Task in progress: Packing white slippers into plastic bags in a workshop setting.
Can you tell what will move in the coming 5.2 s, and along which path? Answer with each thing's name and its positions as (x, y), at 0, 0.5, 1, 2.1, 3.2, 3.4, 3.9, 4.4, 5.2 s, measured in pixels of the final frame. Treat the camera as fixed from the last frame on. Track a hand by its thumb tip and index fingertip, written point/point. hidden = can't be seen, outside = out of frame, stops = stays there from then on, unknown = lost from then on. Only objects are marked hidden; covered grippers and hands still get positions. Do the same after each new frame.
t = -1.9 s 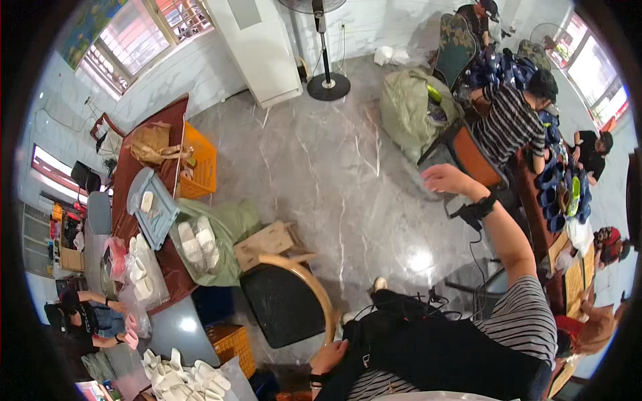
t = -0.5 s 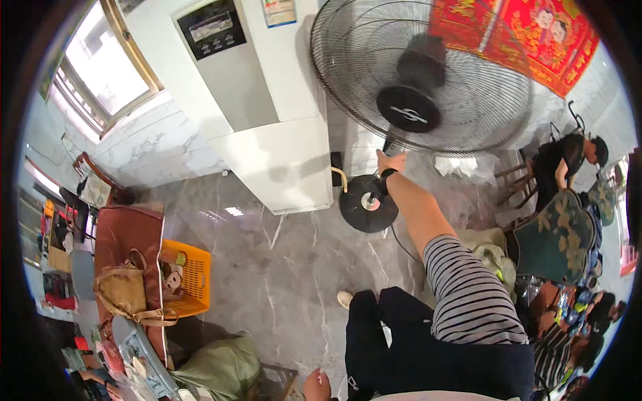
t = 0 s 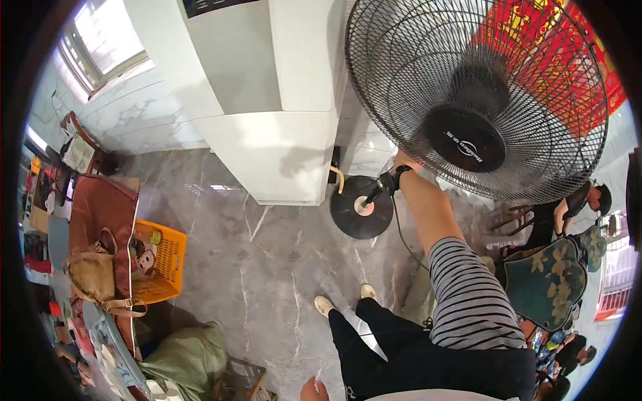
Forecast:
black pedestal fan: (451, 130) (454, 134) (465, 140) (473, 133) (473, 141) (473, 141) (472, 131) (458, 124) hidden
left hand: (319, 382)/(312, 377) (335, 379)/(325, 374) (346, 380)/(336, 376) (350, 372)/(342, 367) outside outside (350, 375)/(345, 372) (345, 374)/(337, 369) (348, 383)/(337, 377)
right hand: (406, 143)/(415, 146) (399, 146)/(406, 146) (399, 152)/(410, 151) (409, 153)/(415, 149) (409, 228)/(420, 224) (413, 182)/(436, 172) (404, 154)/(417, 149) (404, 147)/(419, 143) (404, 169)/(431, 166)

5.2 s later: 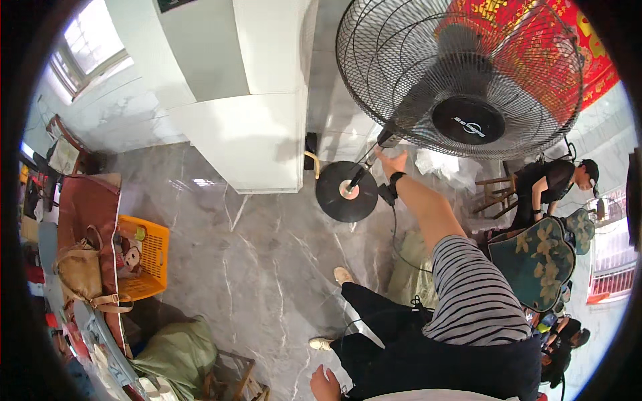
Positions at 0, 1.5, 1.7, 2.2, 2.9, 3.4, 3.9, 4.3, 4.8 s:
left hand: (330, 369)/(319, 364) outside outside outside unknown
right hand: (376, 150)/(404, 147) (295, 352)/(295, 349) outside outside outside outside outside outside outside

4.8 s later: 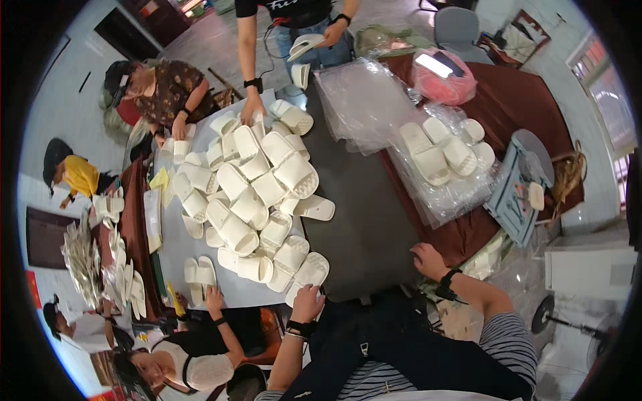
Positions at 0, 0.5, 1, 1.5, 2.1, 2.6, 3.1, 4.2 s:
white slipper: (425, 153) (425, 153) (425, 153) (425, 153) (425, 153) (428, 156) (432, 151) (449, 136)
clear plastic bag: hidden hidden hidden hidden hidden (441, 189) (441, 194) (412, 210)
left hand: (323, 297)/(318, 288) (354, 293)/(355, 267) (362, 281)/(361, 264) (418, 240)/(418, 228) (451, 203)/(449, 197) (438, 222)/(444, 204) (422, 210)/(427, 207) (373, 242)/(381, 240)
right hand: (417, 259)/(413, 250) (405, 261)/(399, 242) (412, 249)/(406, 233) (455, 168)/(451, 156) (458, 156)/(457, 137) (441, 165)/(438, 142) (437, 158)/(440, 144) (460, 149)/(459, 136)

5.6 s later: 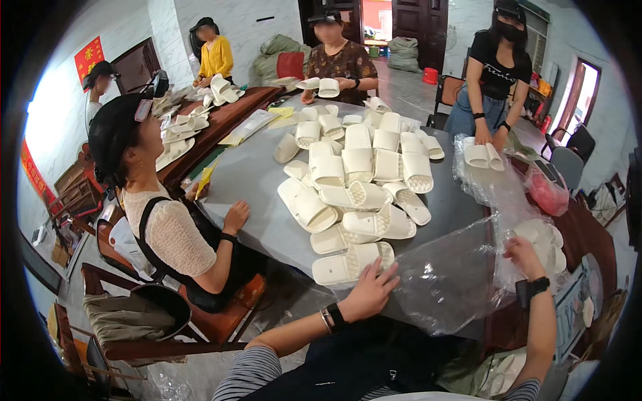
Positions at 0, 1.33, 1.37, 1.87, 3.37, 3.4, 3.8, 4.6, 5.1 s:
clear plastic bag: (451, 276) (448, 269) (449, 271) (449, 279) (442, 270) (443, 270) (440, 273) (463, 276) (453, 290)
white slipper: (355, 195) (355, 195) (355, 195) (362, 195) (471, 294) (470, 293) (462, 282) (487, 261) (475, 269)
white slipper: (379, 224) (379, 224) (379, 224) (379, 224) (428, 305) (428, 305) (427, 296) (462, 266) (443, 269)
left hand: (387, 296)/(401, 280) (429, 320)/(439, 308) (431, 320)/(440, 307) (428, 322)/(436, 308) (421, 318)/(451, 297) (421, 318)/(451, 296) (415, 328)/(447, 303) (439, 356)/(477, 342) (393, 354)/(423, 329)
right hand: (505, 244)/(505, 246) (403, 242)/(402, 241) (393, 229)/(389, 230) (387, 219)/(389, 218) (455, 317)/(462, 301) (453, 322)/(461, 305) (445, 327)/(456, 314) (473, 290)/(483, 277) (462, 350)/(461, 340)

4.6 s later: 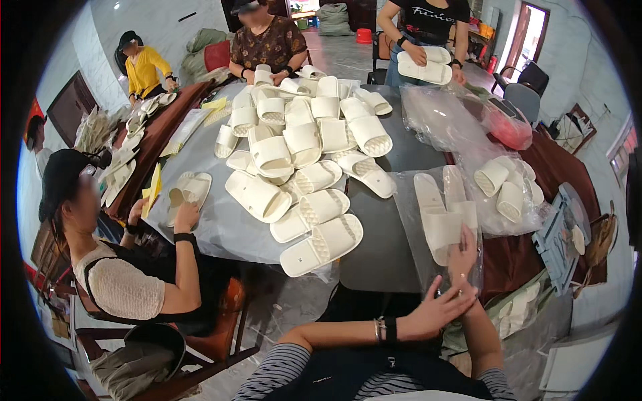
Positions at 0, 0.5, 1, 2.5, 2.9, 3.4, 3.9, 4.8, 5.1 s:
clear plastic bag: (438, 229) (431, 246) (423, 246) (417, 292) (553, 313) (509, 318) (505, 308) (496, 311) (501, 316)
white slipper: (459, 209) (452, 220) (453, 221) (434, 279) (576, 306) (529, 310) (517, 295) (503, 297) (506, 301)
white slipper: (434, 219) (426, 226) (427, 229) (418, 312) (570, 333) (528, 338) (522, 319) (509, 317) (511, 318)
green woven sack: (517, 316) (517, 316) (517, 316) (517, 316) (517, 316) (500, 328) (520, 319) (525, 306) (528, 301)
left hand: (438, 316)/(473, 294) (390, 326)/(412, 294) (387, 294)/(395, 284) (422, 350)/(417, 355) (483, 335)/(491, 327) (467, 327)/(491, 301) (461, 338)/(488, 311) (461, 331)/(485, 301) (461, 330)/(484, 301)
right hand: (453, 240)/(459, 225) (459, 303)/(454, 294) (465, 290)/(466, 285) (443, 285)/(433, 288) (569, 335)/(556, 340) (534, 326)/(530, 326) (493, 297)/(496, 292) (447, 328)/(452, 311) (449, 325)/(452, 312)

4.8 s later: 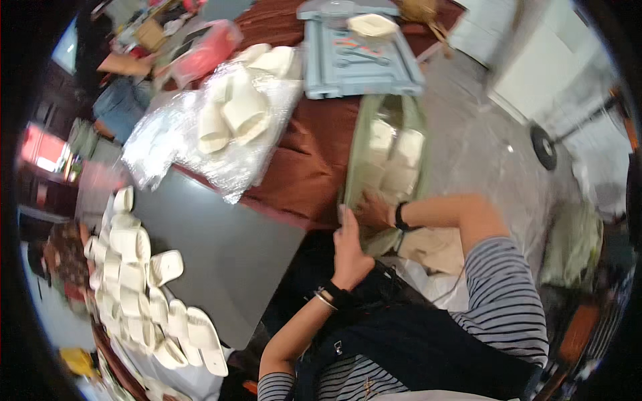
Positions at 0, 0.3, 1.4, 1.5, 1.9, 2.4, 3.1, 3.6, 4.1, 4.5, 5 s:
clear plastic bag: (391, 165) (404, 159) hidden hidden hidden hidden hidden hidden hidden hidden hidden
white slipper: (376, 155) (389, 150) hidden hidden hidden hidden hidden hidden hidden hidden hidden
green woven sack: (386, 170) (383, 163) (314, 286) (314, 286) (314, 286) (314, 286) (314, 286) (314, 286) (314, 286) (314, 286) hidden
clear plastic bag: hidden hidden (254, 145) (254, 145) (254, 145) (215, 181) (201, 300) (233, 260) (234, 250) (265, 229) (265, 229)
white slipper: hidden hidden (148, 314) (148, 314) (148, 314) (148, 314) (148, 314) (148, 314) (148, 314) (148, 314) (132, 289)
left hand: (364, 251)/(346, 208) (364, 248)/(348, 206) (258, 184)/(247, 180) (246, 170)/(228, 171) (227, 159)/(221, 160) (205, 214)/(169, 198) (184, 330)/(165, 305) (180, 332)/(161, 312) (276, 275)/(256, 258) (309, 270)/(291, 248) (313, 267)/(301, 247)
right hand: (369, 233)/(354, 218) (371, 223)/(360, 212) (236, 160)/(225, 137) (240, 159)/(225, 137) (238, 155)/(225, 135) (238, 135)/(235, 118) (170, 244)/(148, 232) (213, 211)/(220, 212) (268, 246)/(274, 251) (168, 315)/(165, 314) (155, 289)/(155, 286)

